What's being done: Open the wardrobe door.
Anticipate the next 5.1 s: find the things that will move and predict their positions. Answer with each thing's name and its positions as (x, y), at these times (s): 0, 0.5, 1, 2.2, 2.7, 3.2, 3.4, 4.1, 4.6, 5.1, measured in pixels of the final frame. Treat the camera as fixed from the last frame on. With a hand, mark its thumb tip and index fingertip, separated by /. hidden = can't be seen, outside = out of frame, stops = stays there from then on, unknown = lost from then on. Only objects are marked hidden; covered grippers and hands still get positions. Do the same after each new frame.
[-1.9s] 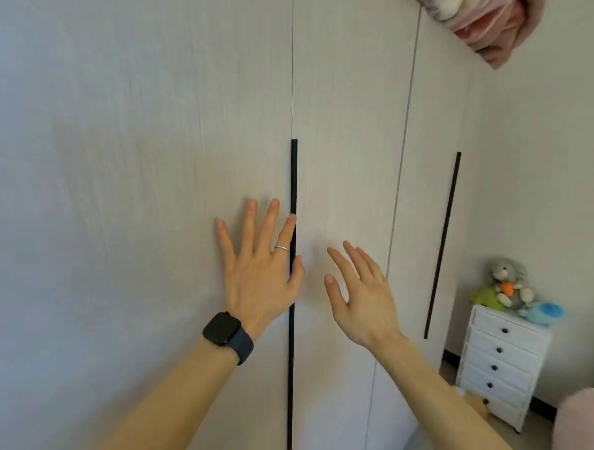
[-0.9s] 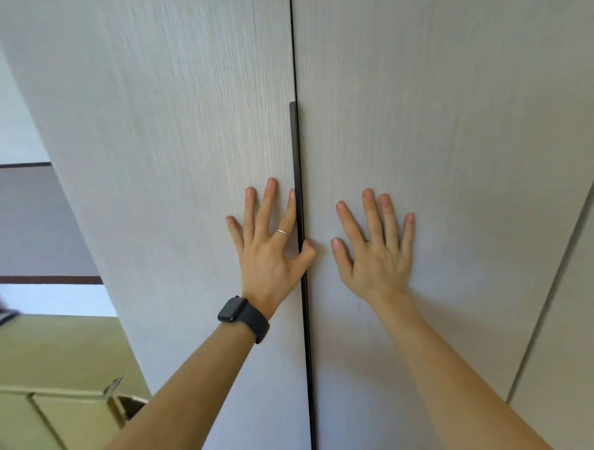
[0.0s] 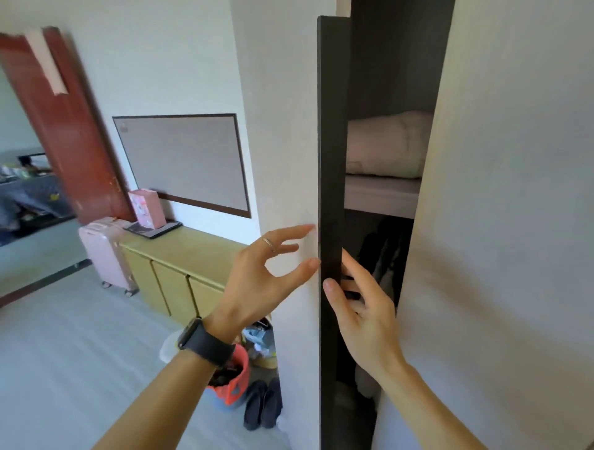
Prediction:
wardrobe door with long black handle: (292, 223) (213, 242) (207, 219) (250, 194) stops
plain wardrobe door without handle: (510, 232) (510, 232) (510, 232) (510, 232) (510, 232) (522, 123) (495, 148) (457, 299) outside outside
left hand: (319, 260)/(315, 228) (179, 278)/(193, 265) (85, 260)/(111, 260) (390, 336)/(393, 317) (433, 170)/(425, 162) (422, 175)/(426, 173) (419, 179)/(424, 179) (471, 330)/(514, 288) outside unknown
right hand: (325, 284)/(338, 251) (195, 327)/(212, 276) (112, 316)/(128, 271) (434, 368)/(428, 349) (502, 187)/(535, 145) (478, 195)/(517, 157) (480, 205)/(518, 168) (456, 399)/(508, 381) outside unknown

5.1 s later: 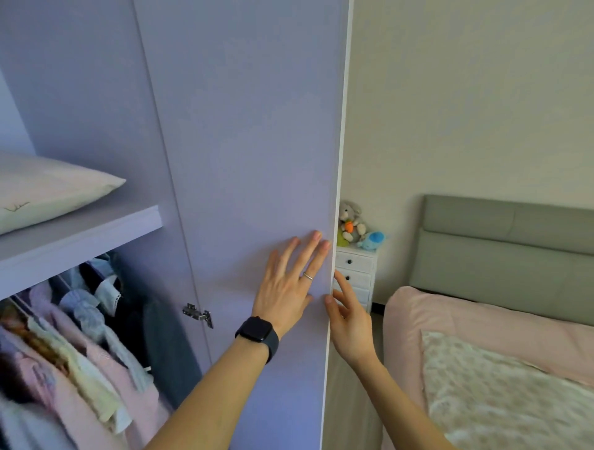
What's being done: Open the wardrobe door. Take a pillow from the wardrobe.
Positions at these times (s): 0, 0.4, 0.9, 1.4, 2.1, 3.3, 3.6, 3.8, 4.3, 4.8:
plain wardrobe door without handle: (260, 223) (180, 208) stops
pale pink pillow with bow patch: (42, 190) (42, 190) (42, 190) (42, 190) outside outside outside outside outside outside
left hand: (309, 301)/(319, 243) (205, 381)/(205, 351) outside outside outside outside outside outside outside outside
right hand: (329, 296)/(333, 273) (255, 399)/(247, 391) (58, 337)/(50, 330) outside (27, 222)/outside outside outside outside outside outside/(19, 168)

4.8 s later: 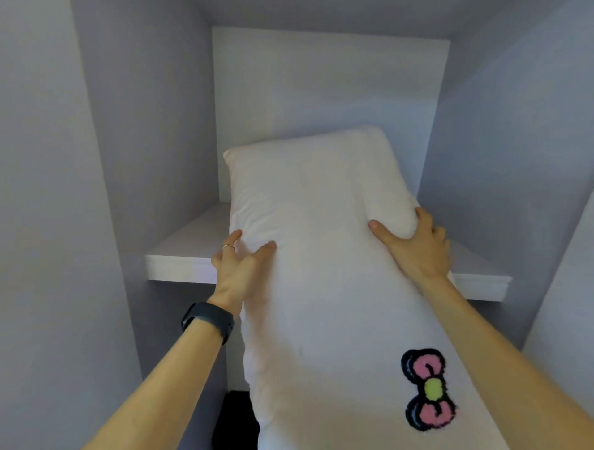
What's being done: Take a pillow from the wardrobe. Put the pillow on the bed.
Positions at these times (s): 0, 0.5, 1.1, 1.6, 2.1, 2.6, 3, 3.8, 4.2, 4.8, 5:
pale pink pillow with bow patch: (343, 297) (330, 321) outside hidden hidden hidden hidden hidden hidden hidden hidden
left hand: (272, 244)/(241, 230) (261, 294)/(250, 249) outside outside unknown
right hand: (372, 222)/(418, 207) (393, 348)/(437, 319) outside unknown

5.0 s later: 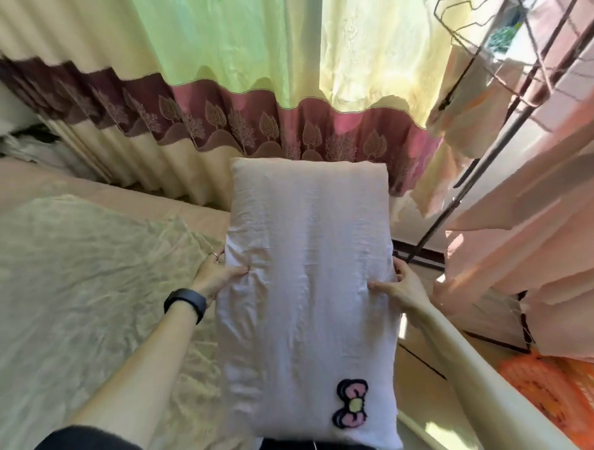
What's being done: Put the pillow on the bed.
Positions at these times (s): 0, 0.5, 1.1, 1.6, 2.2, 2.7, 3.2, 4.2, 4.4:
pale pink pillow with bow patch: (308, 292) (222, 169) (185, 113) (184, 106) (108, 108) (27, 99) outside outside outside
left hand: (252, 266)/(233, 248) (171, 186)/(151, 178) (147, 130)/(121, 130) (148, 121)/(138, 128) (58, 119)/(49, 138) outside outside outside outside
right hand: (366, 287)/(382, 259) (263, 150)/(268, 128) (214, 95)/(210, 82) (194, 85)/(184, 83) (104, 74)/(106, 83) (31, 73)/(32, 79) outside outside outside

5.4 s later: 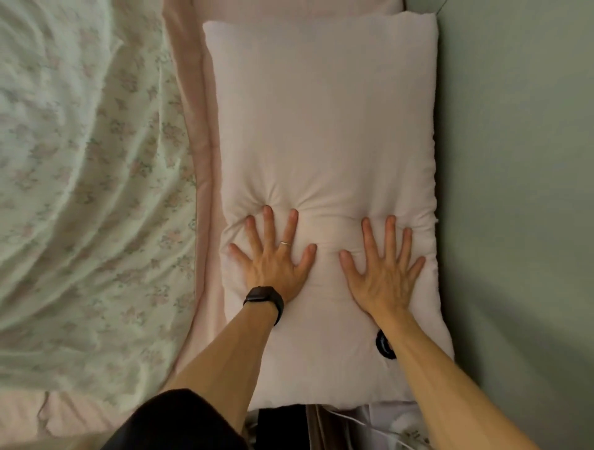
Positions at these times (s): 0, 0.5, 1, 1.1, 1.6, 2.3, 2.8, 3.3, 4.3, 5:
pale pink pillow with bow patch: (327, 209) (229, 110) stops
left hand: (312, 245)/(290, 212) (78, 342)/(105, 296) unknown
right hand: (345, 253)/(371, 221) (216, 335)/(236, 270) unknown

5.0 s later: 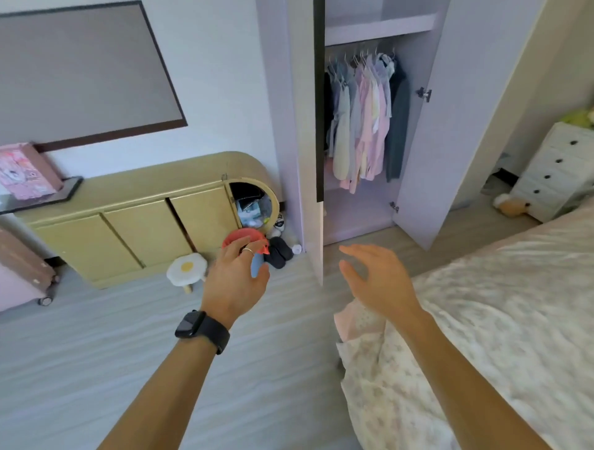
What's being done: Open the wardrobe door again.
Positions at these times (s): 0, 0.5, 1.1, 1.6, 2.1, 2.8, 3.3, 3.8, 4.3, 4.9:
left hand: (262, 266)/(261, 242) (311, 197)/(317, 184) (367, 161)/(376, 156) (416, 152)/(426, 149) (466, 127)/(477, 124) (528, 114)/(538, 112) (577, 104)/(584, 102) (540, 61)/(541, 56) (523, 5)/outside outside
right hand: (344, 262)/(340, 251) (363, 208)/(367, 207) (391, 166)/(396, 168) (438, 159)/(447, 159) (492, 134)/(499, 134) (547, 117)/(554, 118) outside (560, 71)/(560, 70) (533, 17)/(531, 14) outside

